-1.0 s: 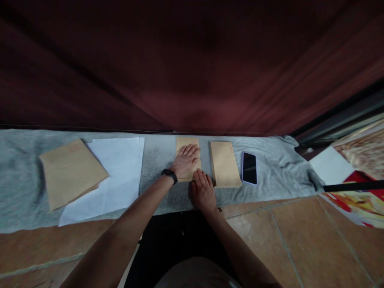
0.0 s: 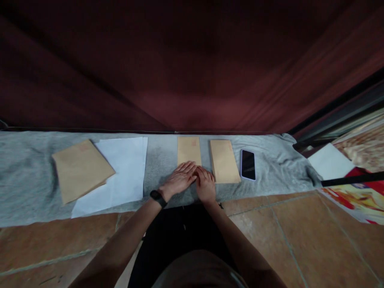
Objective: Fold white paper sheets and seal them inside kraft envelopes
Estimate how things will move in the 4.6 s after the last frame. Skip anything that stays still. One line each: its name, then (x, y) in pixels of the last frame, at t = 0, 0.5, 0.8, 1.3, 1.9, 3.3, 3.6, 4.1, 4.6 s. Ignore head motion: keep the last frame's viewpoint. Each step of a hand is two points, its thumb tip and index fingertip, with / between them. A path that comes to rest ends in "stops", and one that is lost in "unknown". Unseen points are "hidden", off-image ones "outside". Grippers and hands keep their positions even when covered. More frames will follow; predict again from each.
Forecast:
left hand: (196, 177)/(197, 167) (193, 192)/(194, 176) (192, 192)/(192, 176) (190, 193)/(190, 176) (186, 193)/(187, 177) stops
right hand: (199, 177)/(196, 168) (198, 178)/(196, 169) (192, 186)/(189, 175) (193, 187)/(193, 175) (188, 187)/(188, 175) (189, 189)/(191, 176) (189, 189)/(190, 177) (195, 189)/(196, 177) (196, 186)/(196, 175)

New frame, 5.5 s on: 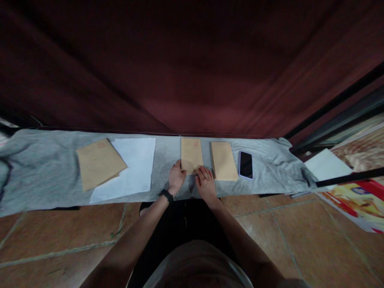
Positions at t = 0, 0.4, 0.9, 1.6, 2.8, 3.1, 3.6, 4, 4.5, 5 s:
left hand: (183, 171)/(182, 162) (185, 169)/(185, 162) (198, 164)/(202, 158) (199, 151)/(201, 144) (191, 187)/(191, 174) (187, 180)/(187, 174) (188, 178)/(190, 173) (188, 178)/(189, 172) (187, 174)/(186, 168) (190, 170)/(190, 168)

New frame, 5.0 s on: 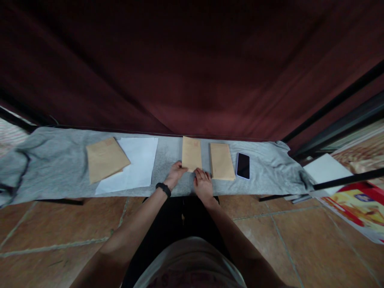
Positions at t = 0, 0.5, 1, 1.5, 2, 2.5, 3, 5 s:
kraft envelope: (191, 154) (194, 153) (185, 159) (184, 159) (183, 158) (183, 159) (183, 159) (188, 155)
left hand: (189, 169)/(189, 167) (189, 165)/(186, 164) (180, 170)/(179, 170) (177, 171)/(177, 171) (187, 164)/(189, 159) (192, 153)/(194, 147) (190, 165)/(194, 157) (183, 176)/(184, 168)
right hand: (196, 178)/(194, 170) (195, 169)/(193, 171) (191, 176)/(185, 178) (188, 184)/(186, 174) (187, 185)/(184, 175) (187, 184)/(183, 173) (187, 184)/(184, 175) (193, 168)/(195, 168)

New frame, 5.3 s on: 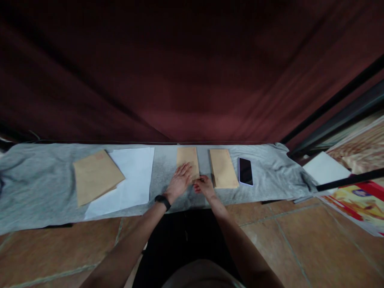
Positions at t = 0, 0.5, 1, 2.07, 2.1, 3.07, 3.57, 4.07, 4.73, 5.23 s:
kraft envelope: (188, 165) (188, 168) (188, 166) (203, 163) (206, 163) (223, 167) stops
left hand: (190, 177)/(193, 168) (196, 163)/(199, 156) (195, 176)/(198, 167) (199, 184)/(198, 180) (201, 184)/(201, 179) (217, 185)/(215, 175) (215, 183)/(215, 176) (215, 181)/(217, 176) (217, 189)/(224, 182) (217, 189)/(224, 182)
right hand: (195, 180)/(197, 179) (197, 180)/(198, 179) (198, 180)/(198, 179) (217, 180)/(218, 180) (220, 180)/(221, 179) (237, 182)/(235, 180) (236, 182)/(233, 181) (236, 182)/(231, 186) (235, 183)/(233, 183) (234, 184)/(233, 182)

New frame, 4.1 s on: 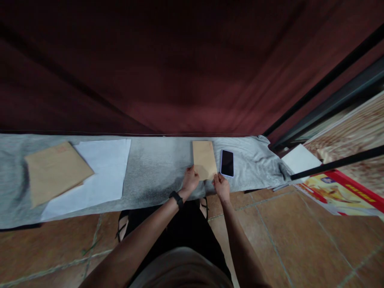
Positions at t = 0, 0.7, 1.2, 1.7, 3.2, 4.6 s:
white paper sheet: (100, 172) (100, 172) (100, 172) (100, 172) (144, 171) (158, 167)
left hand: (195, 174)/(199, 169) (197, 182)/(204, 175) (197, 182)/(204, 175) (188, 184)/(191, 171) (162, 192)/(164, 181) (159, 172)/(156, 161)

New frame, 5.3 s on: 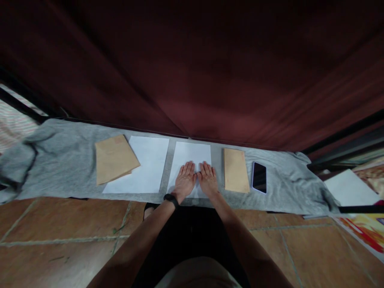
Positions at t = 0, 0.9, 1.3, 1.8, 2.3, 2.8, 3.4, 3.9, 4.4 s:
left hand: (194, 175)/(194, 165) (196, 152)/(196, 145) (188, 165)/(187, 156) (192, 185)/(192, 173) (186, 181)/(186, 169) (183, 182)/(182, 172) (188, 206)/(194, 193) (184, 204)/(188, 191) (186, 199)/(188, 187)
right hand: (199, 173)/(200, 164) (199, 175)/(201, 165) (200, 175)/(201, 165) (194, 165)/(193, 157) (205, 156)/(207, 149) (212, 189)/(208, 178) (203, 199)/(201, 187) (208, 196)/(207, 185) (200, 197)/(199, 185)

